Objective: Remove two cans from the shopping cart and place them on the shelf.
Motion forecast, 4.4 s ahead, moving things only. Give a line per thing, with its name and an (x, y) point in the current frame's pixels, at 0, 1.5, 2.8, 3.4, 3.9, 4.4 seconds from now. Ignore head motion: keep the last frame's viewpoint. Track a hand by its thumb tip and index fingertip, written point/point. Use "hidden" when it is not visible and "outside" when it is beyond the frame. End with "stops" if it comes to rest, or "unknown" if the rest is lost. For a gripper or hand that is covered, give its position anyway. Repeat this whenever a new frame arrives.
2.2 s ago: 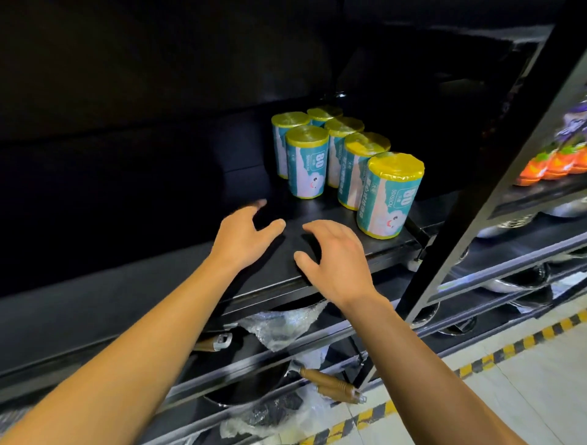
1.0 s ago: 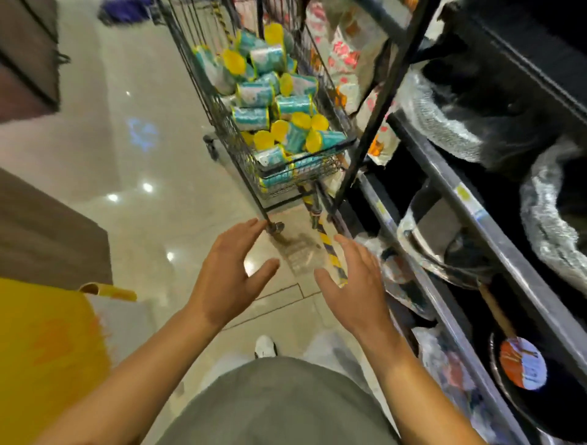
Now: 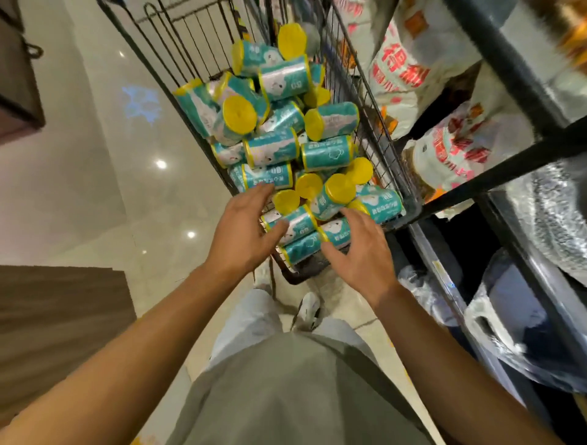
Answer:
teal can with yellow ends: (272, 147) (308, 177) outside outside outside hidden
teal can with yellow ends: (332, 195) (345, 194) outside outside outside hidden
left hand: (285, 220)/(270, 185) (324, 157)/(328, 145) outside outside outside unknown
right hand: (324, 241)/(343, 210) (359, 170)/(369, 174) outside outside unknown

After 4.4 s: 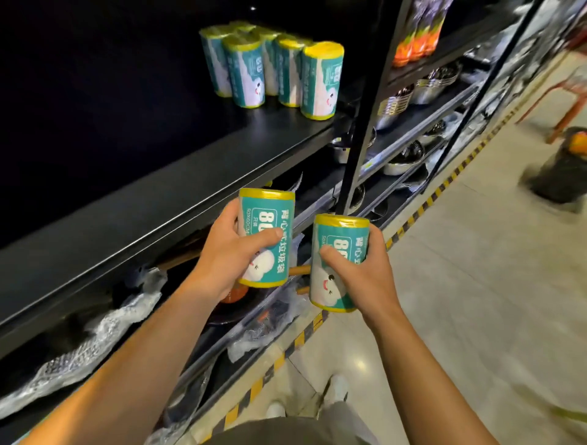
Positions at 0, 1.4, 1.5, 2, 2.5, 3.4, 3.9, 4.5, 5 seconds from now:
teal can with yellow ends: (265, 237) (281, 77) (279, 76) (285, 59) (285, 59) (285, 59) hidden hidden hidden
teal can with yellow ends: (338, 262) (342, 122) (342, 121) (347, 116) (302, 96) (298, 92) hidden hidden hidden
left hand: (283, 236)/(266, 209) (287, 104)/(246, 79) (285, 101)/(244, 77) (286, 103)/(257, 83) (317, 123)/(287, 94) (292, 168)/(268, 154) (158, 419)/(117, 411) outside unknown
right hand: (322, 248)/(348, 224) (326, 123)/(342, 94) (327, 123)/(343, 93) (334, 121)/(343, 89) (328, 102)/(330, 77) (304, 175)/(306, 151) (194, 364)/(177, 324) outside unknown

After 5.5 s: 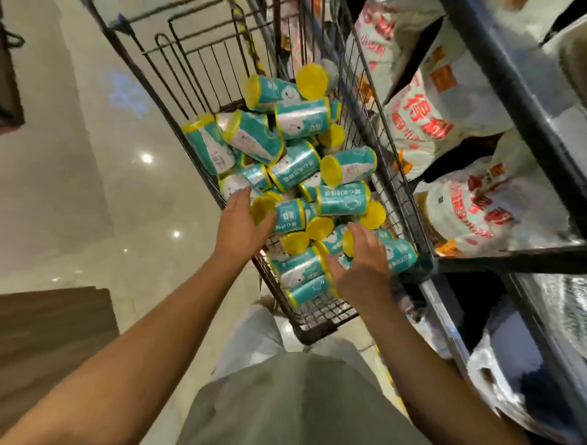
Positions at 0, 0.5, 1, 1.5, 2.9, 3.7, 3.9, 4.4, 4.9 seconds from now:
teal can with yellow ends: (282, 216) (282, 216) (289, 201) (299, 203) outside outside hidden hidden hidden
teal can with yellow ends: (343, 199) (343, 199) (341, 197) (347, 212) outside hidden hidden hidden hidden
left hand: (273, 213)/(247, 188) (275, 200)/(261, 185) (309, 218)/(293, 191) (315, 207)/(294, 194) outside unknown
right hand: (327, 252)/(350, 226) (318, 229)/(337, 216) (342, 190)/(340, 206) (346, 204)/(347, 209) outside unknown

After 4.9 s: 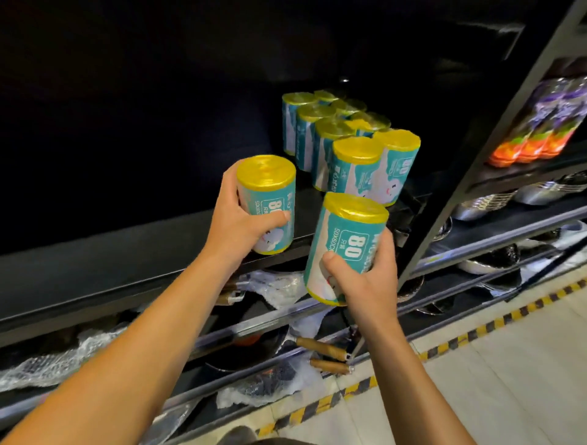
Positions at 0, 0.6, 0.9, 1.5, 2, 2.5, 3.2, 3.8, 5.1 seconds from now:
teal can with yellow ends: (267, 204) (264, 150) (266, 138) (267, 132) (264, 126) stops
teal can with yellow ends: (345, 250) (318, 211) (314, 204) (309, 202) (277, 166) (280, 145) (280, 150) stops
left hand: (288, 218)/(258, 169) (280, 155)/(255, 131) (279, 141)/(256, 125) (278, 136)/(264, 126) (287, 168)/(268, 132) (293, 147)/(266, 119) (254, 249)/(235, 220) outside unknown
right hand: (326, 259)/(350, 226) (297, 219)/(329, 185) (291, 211)/(326, 180) (287, 206)/(320, 176) (271, 204)/(302, 168) (281, 224)/(297, 201) (280, 265)/(281, 234) outside unknown

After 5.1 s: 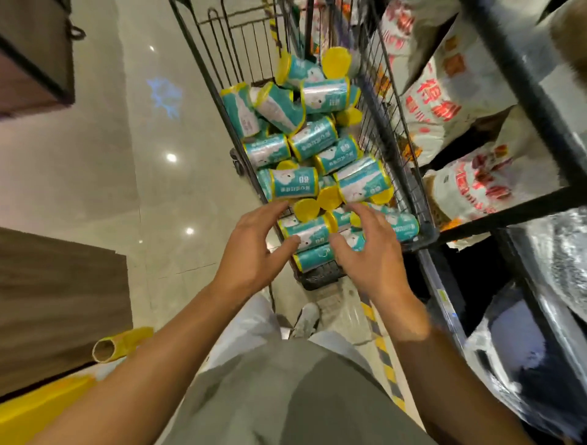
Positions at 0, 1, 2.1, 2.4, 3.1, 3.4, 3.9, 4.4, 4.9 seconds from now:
teal can with yellow ends: (293, 182) (307, 181) (400, 298) outside outside hidden hidden hidden hidden
teal can with yellow ends: (363, 181) (367, 180) (410, 356) outside outside hidden hidden hidden hidden
left hand: (297, 236)/(288, 202) (305, 196)/(311, 167) (385, 313)/(416, 281) outside outside unknown
right hand: (332, 232)/(346, 205) (356, 176)/(381, 202) (400, 347)/(420, 349) outside outside unknown

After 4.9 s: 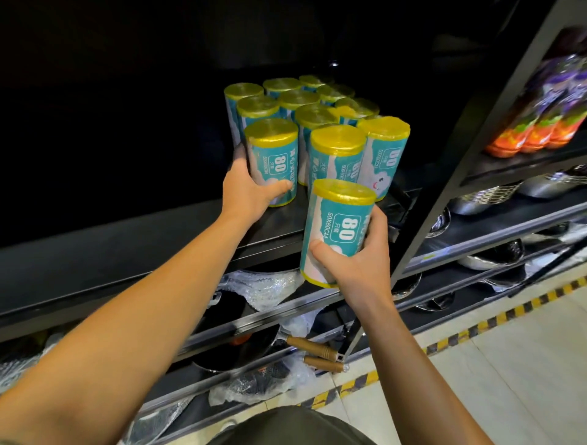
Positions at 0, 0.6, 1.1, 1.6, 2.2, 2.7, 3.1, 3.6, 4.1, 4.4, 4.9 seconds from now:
teal can with yellow ends: (272, 162) (273, 153) (267, 136) (267, 136) (267, 136) (267, 136) (267, 136) (267, 136) hidden hidden hidden
teal can with yellow ends: (336, 233) (337, 228) (314, 221) (286, 183) (287, 180) (286, 177) (286, 178) (286, 178) hidden hidden hidden
left hand: (290, 183)/(255, 154) (289, 174)/(251, 145) (327, 233)/(307, 190) (301, 190)/(271, 155) (306, 201)/(273, 164) (301, 203)/(274, 172) (283, 216)/(251, 183) (171, 341)/(150, 301) unknown
right hand: (312, 245)/(350, 205) (315, 241)/(349, 200) (298, 244)/(326, 185) (309, 250)/(333, 221) (310, 254)/(336, 220) (307, 258)/(335, 221) (301, 257)/(328, 220) (203, 343)/(221, 290) outside unknown

